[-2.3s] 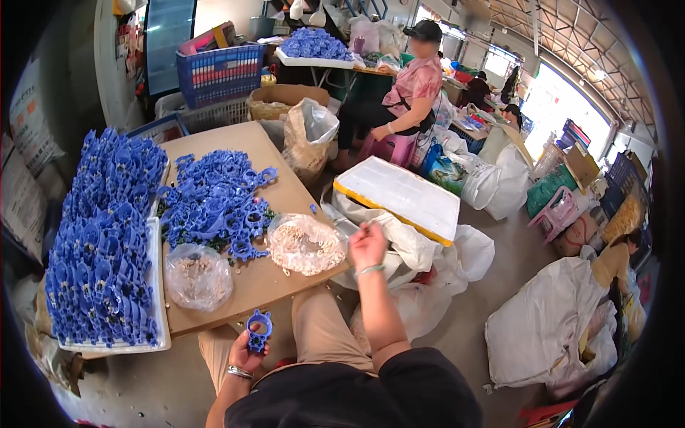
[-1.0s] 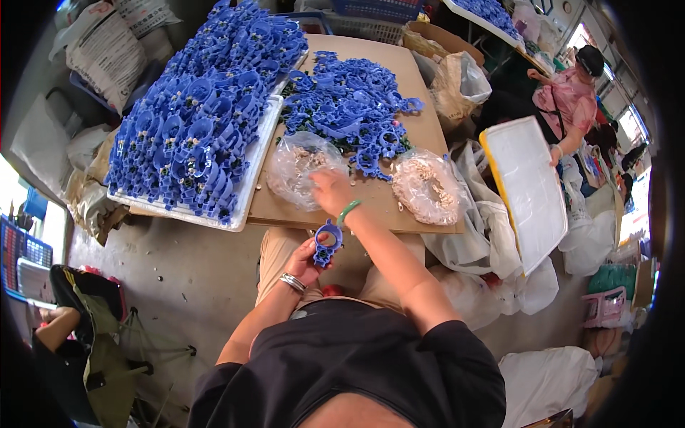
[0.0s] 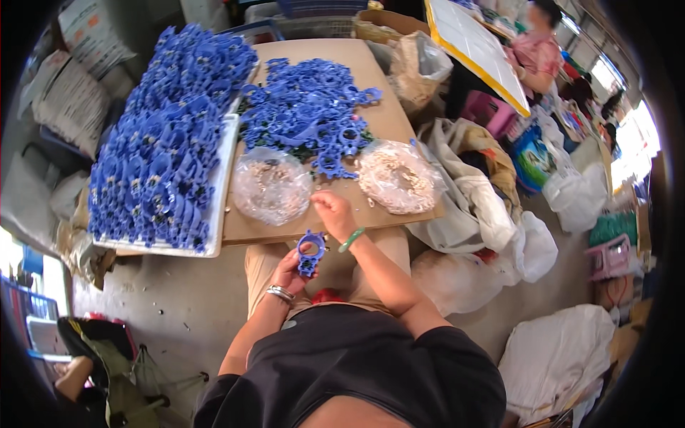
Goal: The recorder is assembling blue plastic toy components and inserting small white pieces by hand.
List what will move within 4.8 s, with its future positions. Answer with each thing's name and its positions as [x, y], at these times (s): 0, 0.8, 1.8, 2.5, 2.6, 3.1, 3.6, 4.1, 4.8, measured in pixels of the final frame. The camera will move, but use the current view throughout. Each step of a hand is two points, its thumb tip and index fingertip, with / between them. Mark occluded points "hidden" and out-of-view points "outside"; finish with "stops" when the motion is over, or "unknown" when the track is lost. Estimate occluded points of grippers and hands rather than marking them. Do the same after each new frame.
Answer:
blue ring-shaped plastic toy frame: [310, 255] [310, 255] [300, 249] [301, 250] [300, 250] [303, 250] [295, 256] [299, 254] [287, 255]
left hand: [295, 256]/[308, 245] [295, 255]/[309, 245] [288, 256]/[302, 239] [287, 257]/[301, 240] [287, 257]/[300, 240] [290, 257]/[304, 239] [281, 265]/[293, 245] [285, 263]/[297, 244] [274, 264]/[288, 242]
right hand: [318, 205]/[315, 200] [297, 196]/[291, 190] [322, 213]/[318, 208] [319, 155]/[331, 126] [317, 172]/[324, 147] [312, 185]/[310, 173] [279, 200]/[272, 191] [282, 202]/[277, 193] [268, 200]/[261, 190]

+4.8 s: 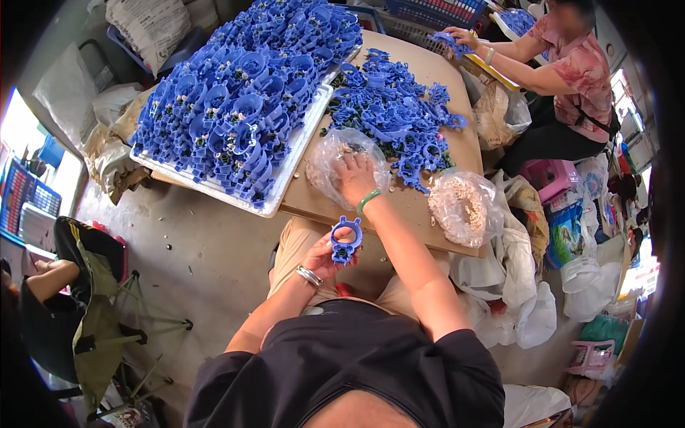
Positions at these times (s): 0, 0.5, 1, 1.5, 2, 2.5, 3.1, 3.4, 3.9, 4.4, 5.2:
blue ring-shaped plastic toy frame: [345, 241] [340, 240] [341, 233] [343, 233] [343, 232] [350, 234] stops
small white plastic insert: hidden hidden hidden hidden [386, 164] [408, 199] [351, 244] hidden hidden hidden hidden
left hand: [329, 245]/[349, 229] [324, 245]/[343, 228] [326, 240]/[344, 223] [328, 239]/[347, 224] [330, 237]/[347, 223] [337, 239]/[353, 225] [340, 241]/[353, 228] [345, 240]/[357, 231] stops
right hand: [339, 180]/[336, 168] [347, 177]/[342, 171] [364, 169]/[357, 162] [363, 173]/[359, 165] [390, 162]/[389, 157] [412, 200]/[408, 193] [363, 242]/[365, 232] [360, 248]/[356, 236] [357, 249]/[355, 230] [358, 246]/[361, 245] [360, 247]/[362, 248]

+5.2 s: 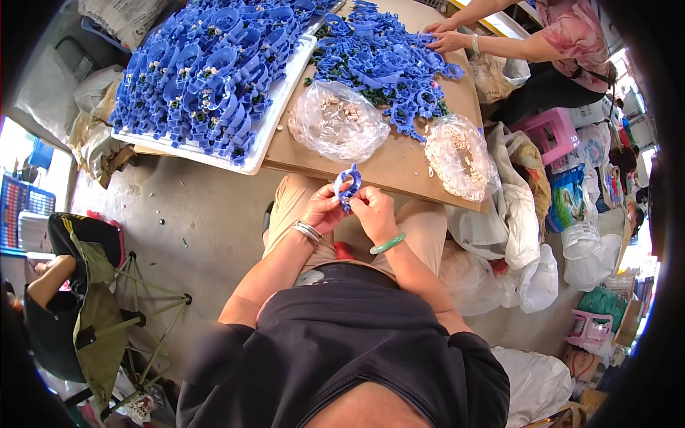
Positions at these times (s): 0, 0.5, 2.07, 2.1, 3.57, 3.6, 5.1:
right hand: [352, 201]/[355, 202] [355, 200]/[357, 201] [350, 201]/[351, 200] [350, 201]/[351, 200] [464, 158]/[464, 156] [463, 159]/[463, 156] [365, 203]/[365, 199]

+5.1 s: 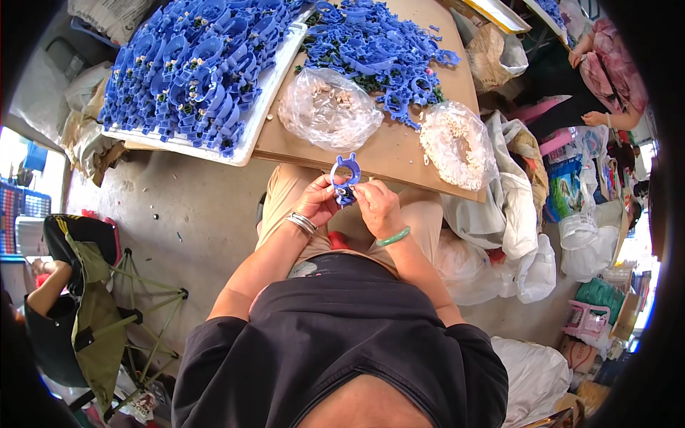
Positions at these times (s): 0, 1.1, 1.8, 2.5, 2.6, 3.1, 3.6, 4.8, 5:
blue ring-shaped plastic toy frame: [345, 180] [346, 182] [346, 182] [349, 183] [349, 184] [348, 184] [352, 186] [363, 187] [365, 184]
left hand: [333, 188]/[338, 179] [331, 190]/[338, 181] [331, 192]/[337, 181] [334, 189]/[342, 182] [336, 189]/[342, 183] [336, 193]/[339, 183] [338, 192]/[342, 186] [357, 208]/[362, 196] [356, 206]/[361, 194]
right hand: [359, 192]/[359, 188] [360, 199]/[358, 195] [358, 197]/[360, 197] [357, 192]/[363, 187] [350, 198]/[353, 195] [352, 198]/[356, 199] [353, 200]/[356, 200] [377, 183]/[373, 185] [379, 182]/[375, 184]

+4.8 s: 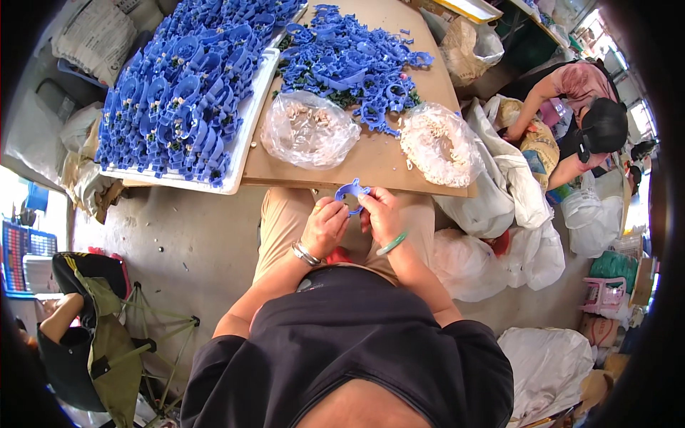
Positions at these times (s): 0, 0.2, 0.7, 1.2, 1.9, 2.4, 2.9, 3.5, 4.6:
blue ring-shaped plastic toy frame: [350, 199] [351, 196] [351, 198] [329, 196] [326, 196] [327, 191] [328, 195] [331, 199] [339, 202]
small rounded blue plastic piece: hidden hidden hidden hidden [384, 128] [374, 161] [326, 194] [327, 197] [334, 194]
left hand: [347, 220]/[349, 208] [346, 218]/[348, 207] [345, 219]/[346, 207] [315, 200]/[321, 199] [311, 201]/[318, 198] [312, 196]/[318, 195] [317, 199]/[321, 197] [323, 204]/[327, 199] [321, 205]/[327, 204]
right hand: [363, 194]/[361, 196] [365, 193]/[362, 195] [362, 192]/[361, 199] [357, 182]/[359, 175] [381, 127]/[385, 127] [386, 152]/[375, 153] [338, 205]/[333, 201] [341, 202]/[336, 197] [368, 159]/[371, 144]

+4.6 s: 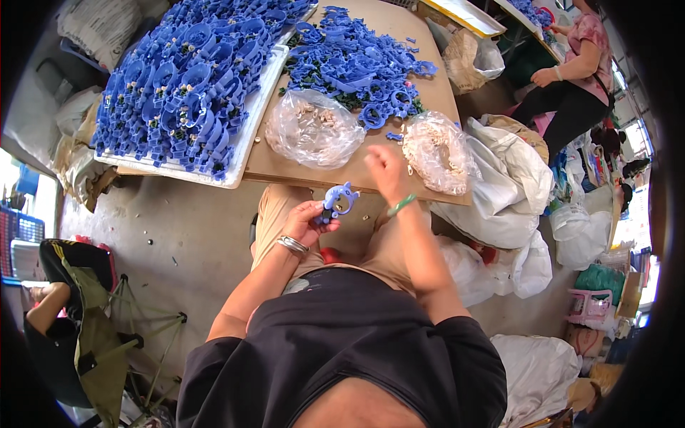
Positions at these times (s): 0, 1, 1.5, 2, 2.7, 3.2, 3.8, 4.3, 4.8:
blue ring-shaped plastic toy frame: [337, 203] [328, 192] [328, 193] [332, 194] [331, 191] [339, 194] [346, 197] [341, 196] [210, 83]
small rounded blue plastic piece: [333, 196] [322, 185] [323, 187] [328, 188] [326, 184] [334, 188] hidden hidden hidden
small blue plastic piece: [394, 137] [347, 202] [339, 203] [339, 202] [339, 200] [346, 203] hidden hidden hidden
left hand: [319, 206]/[326, 205] [314, 199]/[320, 196] [315, 202]/[320, 197] [319, 204]/[323, 199] [315, 202]/[320, 191] [321, 206]/[324, 198] [330, 208]/[334, 200] [329, 203]/[338, 199] [207, 105]/[205, 98]
right hand: [369, 163]/[372, 148] [352, 201]/[348, 189] [341, 207]/[340, 196] [341, 210]/[345, 198] [337, 211]/[343, 193] [341, 214]/[343, 193] [340, 207]/[345, 192] [344, 199]/[345, 189] [363, 194]/[358, 193]

